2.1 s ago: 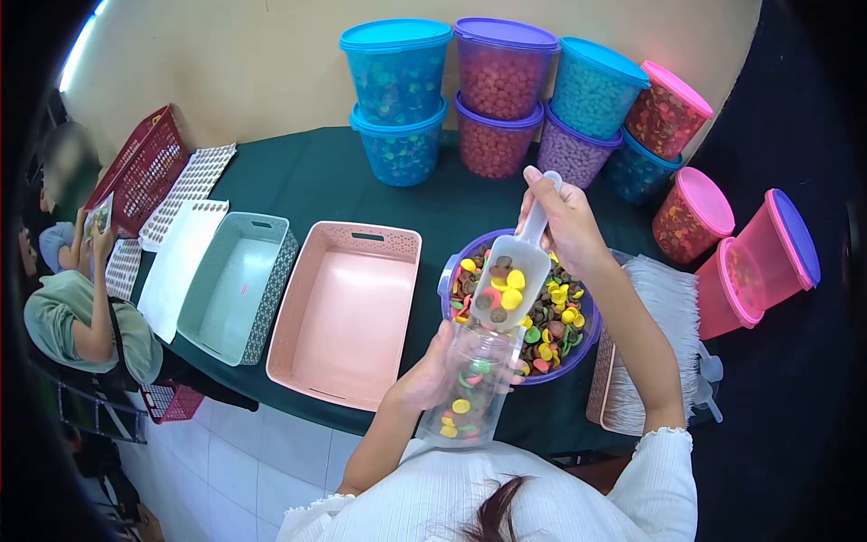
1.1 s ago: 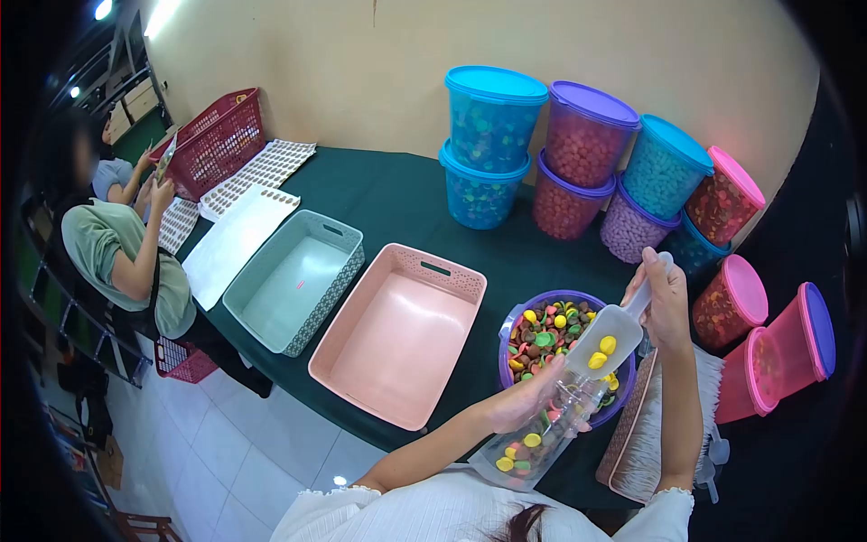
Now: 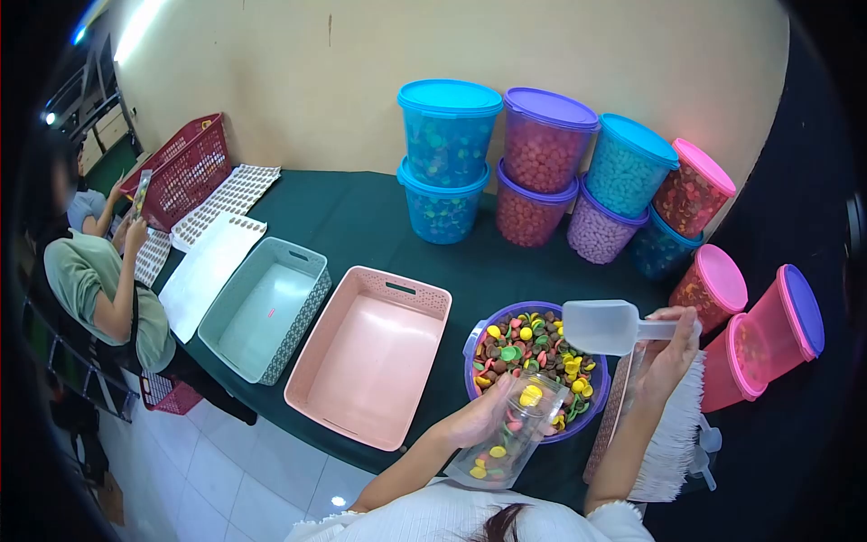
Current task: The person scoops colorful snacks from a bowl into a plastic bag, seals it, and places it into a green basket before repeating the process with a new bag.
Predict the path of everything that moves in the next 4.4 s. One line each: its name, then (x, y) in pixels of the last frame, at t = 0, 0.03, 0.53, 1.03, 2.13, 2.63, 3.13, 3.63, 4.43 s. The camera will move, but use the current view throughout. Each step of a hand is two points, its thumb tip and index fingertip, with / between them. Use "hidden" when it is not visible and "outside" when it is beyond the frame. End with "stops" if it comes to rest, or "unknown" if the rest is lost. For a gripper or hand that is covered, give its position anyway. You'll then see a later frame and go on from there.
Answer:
translucent plastic scoop: (610, 328) (611, 329) (566, 378) stops
clear plastic zip bag: (507, 431) (507, 431) (510, 429) (521, 420) (495, 516) outside (223, 517) (200, 325) (302, 356)
left hand: (507, 369)/(549, 383) (504, 368)/(548, 382) (517, 424)/(533, 388) (512, 403)/(523, 382) (475, 458)/(484, 451) (445, 522)/(447, 511) (244, 479)/(250, 470) (187, 325)/(188, 309) (463, 499)/(473, 489)
right hand: (683, 316)/(659, 326) (687, 319)/(665, 328) (621, 384)/(630, 370) (556, 396)/(549, 388) (525, 452)/(509, 444) (458, 515)/(452, 487) (260, 481)/(257, 476) (336, 441)/(338, 425) (677, 452)/(676, 448)

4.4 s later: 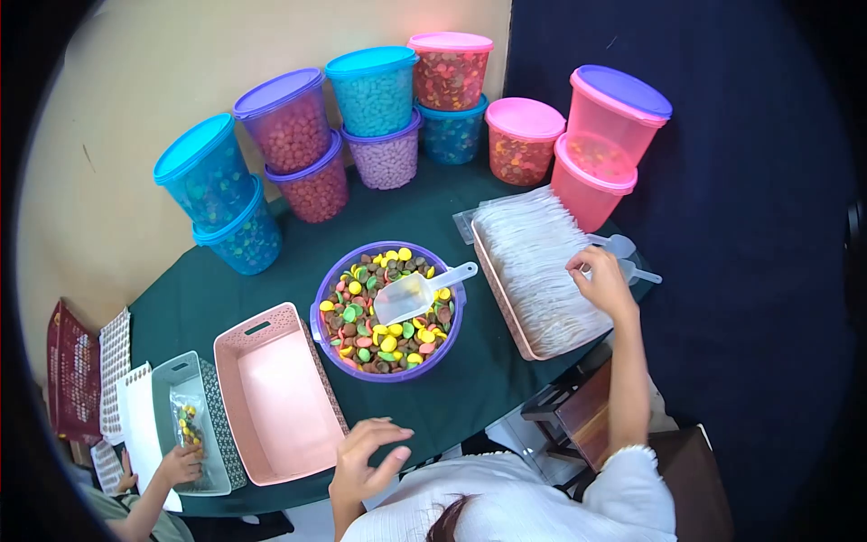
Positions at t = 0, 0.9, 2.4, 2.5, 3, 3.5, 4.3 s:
clear plastic zip bag: hidden hidden (371, 356) (363, 347) (371, 335) (292, 412) (292, 429)
left hand: (406, 450)/(403, 436) (350, 344)/(318, 337) (306, 376)/(288, 371) (294, 394)/(266, 394) (429, 365)/(420, 357) (299, 451)/(308, 455) (298, 459)/(299, 464)
right hand: (576, 272)/(573, 270) (562, 281)/(564, 275) (444, 331)/(444, 334) (425, 353)/(427, 351) (429, 353)/(435, 351) (407, 467)/(403, 448) (371, 378)/(377, 359)

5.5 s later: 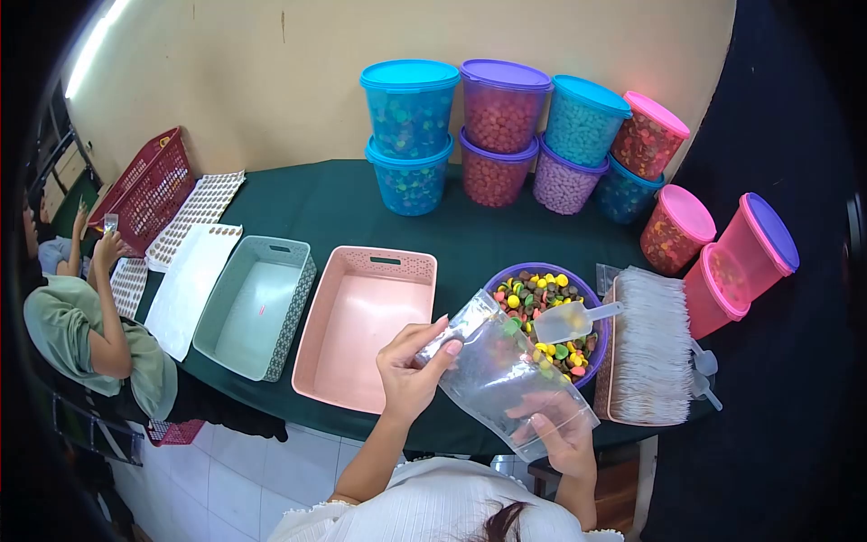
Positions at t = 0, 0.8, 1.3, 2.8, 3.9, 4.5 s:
translucent plastic scoop: (568, 321) (568, 321) (568, 321) (569, 321) (583, 310) (579, 347)
clear plastic zip bag: (504, 375) (516, 352) (507, 351) (466, 369) (447, 365) (428, 353)
left hand: (455, 345)/(446, 318) (454, 316)/(452, 313) (442, 322)/(442, 332) (493, 412)/(472, 328) (445, 360)/(448, 320) (458, 381)/(424, 314)
right hand: (532, 418)/(526, 398) (540, 390)/(534, 371) (539, 380)/(527, 363) (604, 302)/(612, 295) (582, 302)/(594, 304) (604, 334)/(608, 328)

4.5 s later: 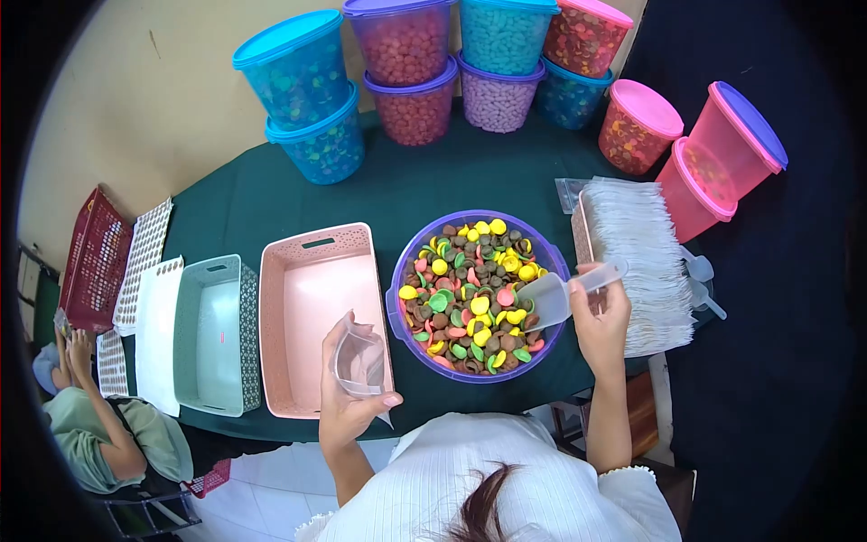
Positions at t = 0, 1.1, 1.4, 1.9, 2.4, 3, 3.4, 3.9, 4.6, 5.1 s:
translucent plastic scoop: (551, 298) (535, 303) (510, 293) (507, 283) (508, 271) (465, 272) (556, 272) (520, 291) (484, 279) (546, 350)
clear plastic zip bag: (362, 366) (391, 361) (398, 347) (401, 343) (409, 314) (413, 318) (385, 328) (393, 378) (402, 379) (403, 377)
left hand: (403, 394)/(347, 316) (419, 385)/(378, 321) (438, 384)/(387, 312) (443, 380)/(395, 306) (457, 349)/(421, 267) (470, 354)/(429, 262) (424, 363)/(373, 279) (388, 400)/(382, 323) (411, 397)/(384, 324) (419, 410)/(381, 321)
right hand: (578, 282)/(582, 272) (587, 317)/(589, 316) (563, 308)/(564, 303) (537, 313)/(543, 297) (573, 290)/(571, 267) (482, 233)/(486, 217) (594, 209)/(616, 189) (522, 239)/(535, 236) (491, 228)/(507, 227) (543, 303)/(555, 298)

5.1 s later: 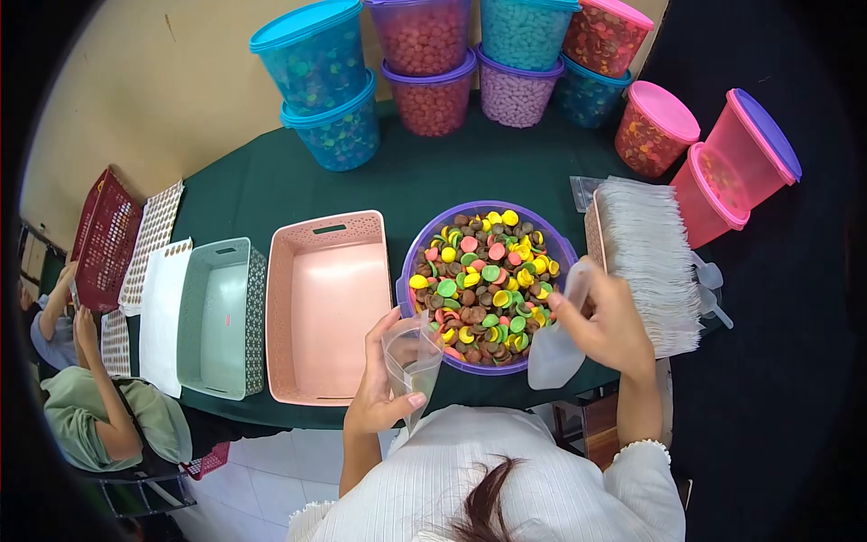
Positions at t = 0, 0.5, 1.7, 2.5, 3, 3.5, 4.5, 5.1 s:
translucent plastic scoop: (558, 346) (550, 306) (563, 322) (531, 297) (506, 290) (536, 284) (541, 266) (567, 273)
clear plastic zip bag: (412, 366) (412, 368) (413, 367) (410, 363) (406, 355) (420, 327) (460, 309) (454, 313)
left hand: (427, 401)/(392, 308) (424, 399)/(398, 310) (425, 397)/(402, 313) (431, 408)/(397, 319) (438, 394)/(392, 314) (443, 364)/(412, 286) (483, 357)/(477, 261) (472, 359)/(466, 272)
right hand: (557, 298)/(570, 293) (549, 255)/(562, 252) (585, 347)/(603, 334) (561, 328)/(567, 315) (534, 315)/(539, 301) (578, 301)/(586, 289) (604, 272)/(606, 251) (625, 275)/(628, 260)

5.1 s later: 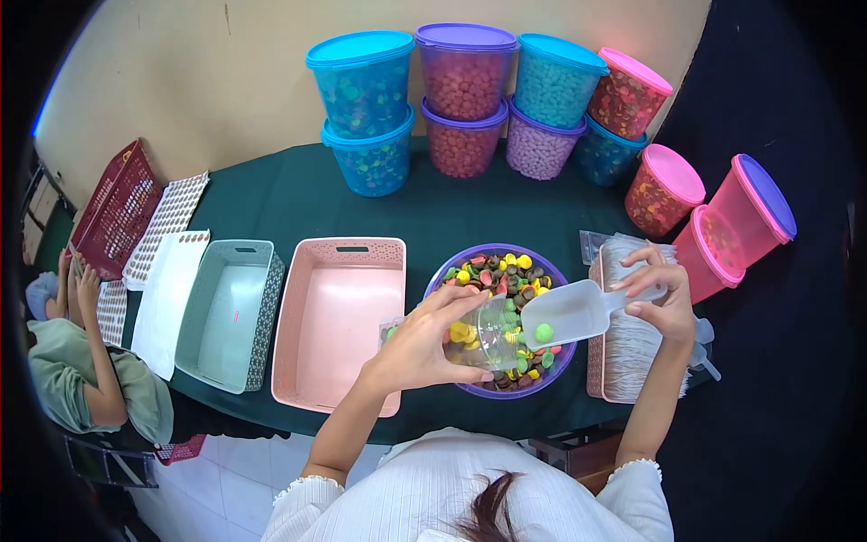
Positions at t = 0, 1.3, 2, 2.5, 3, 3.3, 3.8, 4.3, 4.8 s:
translucent plastic scoop: (572, 312) (523, 314) (523, 314) (523, 314) (501, 322) (503, 324) (530, 315) stops
clear plastic zip bag: (470, 336) (476, 368) (473, 375) (472, 368) (226, 332) (230, 339) (249, 329) stops
left hand: (482, 377)/(487, 301) (458, 330)/(461, 320) (476, 345)/(480, 340) (436, 333)/(459, 330) (192, 356)/(198, 335) (207, 368)/(208, 351) (224, 326)/(241, 336) (456, 388)/(459, 391) (455, 382)/(460, 380)
right hand: (621, 315)/(624, 302) (516, 331)/(497, 325) (493, 346)/(490, 341) (511, 334)/(489, 331) (508, 355)/(496, 342) (521, 355)/(506, 349) (611, 336)/(605, 330) (644, 348)/(645, 342) (643, 354)/(640, 349)

